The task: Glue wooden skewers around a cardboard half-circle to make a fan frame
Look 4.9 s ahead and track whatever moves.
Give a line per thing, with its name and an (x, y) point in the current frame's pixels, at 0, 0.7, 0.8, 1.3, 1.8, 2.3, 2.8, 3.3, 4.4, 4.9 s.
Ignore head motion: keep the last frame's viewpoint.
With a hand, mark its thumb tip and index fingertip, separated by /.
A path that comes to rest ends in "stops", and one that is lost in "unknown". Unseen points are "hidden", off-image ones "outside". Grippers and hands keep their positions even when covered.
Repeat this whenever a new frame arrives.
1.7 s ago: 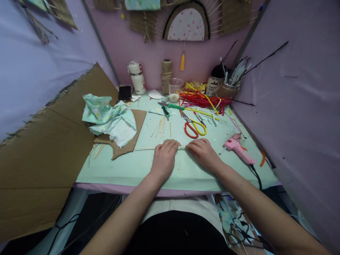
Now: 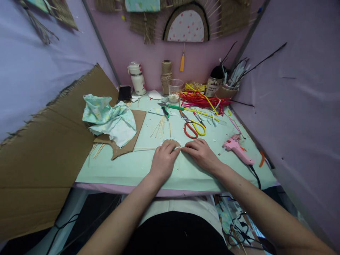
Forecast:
right hand: (187, 151)/(181, 149) (187, 151)/(181, 149) (187, 151)/(181, 149) (187, 151)/(181, 149) (187, 151)/(181, 149) (187, 151)/(180, 149) (195, 145)/(188, 144) (189, 150)/(184, 149) (187, 151)/(181, 150) (187, 151)/(181, 149)

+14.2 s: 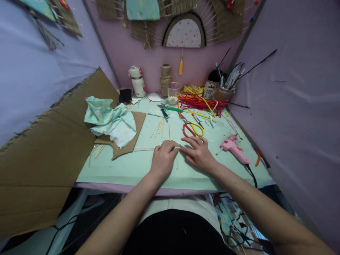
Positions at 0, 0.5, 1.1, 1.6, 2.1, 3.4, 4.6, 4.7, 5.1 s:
cardboard half-circle with fabric edge and skewers: (170, 145) (170, 145) (170, 145) (170, 145) (170, 145) (170, 144) (170, 148) (172, 151) (171, 152)
left hand: (174, 151)/(179, 149) (174, 152)/(180, 149) (175, 152)/(179, 148) (175, 152)/(180, 149) (175, 152)/(180, 149) (161, 148)/(167, 141) (166, 153)/(168, 142) (166, 155)/(168, 144) (158, 159)/(163, 155)
right hand: (186, 152)/(180, 149) (186, 153)/(179, 150) (187, 152)/(181, 148) (186, 153)/(180, 149) (185, 153)/(180, 150) (191, 147)/(188, 143) (179, 152)/(177, 141) (179, 154)/(176, 144) (192, 158)/(188, 156)

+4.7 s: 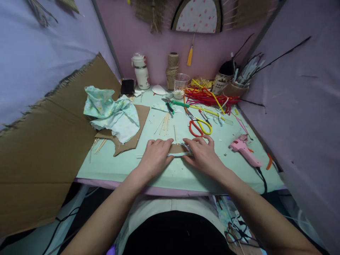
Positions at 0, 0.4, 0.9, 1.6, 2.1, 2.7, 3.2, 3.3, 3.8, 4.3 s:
left hand: (171, 153)/(173, 142) (163, 157)/(168, 154) (163, 161)/(168, 157) stops
right hand: (185, 152)/(182, 141) (199, 158)/(196, 155) (194, 159)/(191, 157) stops

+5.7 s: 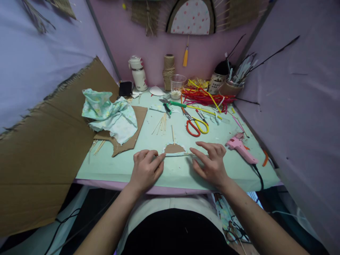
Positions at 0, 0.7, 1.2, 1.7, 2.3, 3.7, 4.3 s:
right hand: (193, 158)/(190, 151) (188, 162)/(189, 159) (188, 162)/(188, 158) (187, 162)/(187, 158) (187, 162)/(187, 159) (189, 162)/(188, 158) (189, 161)/(187, 155)

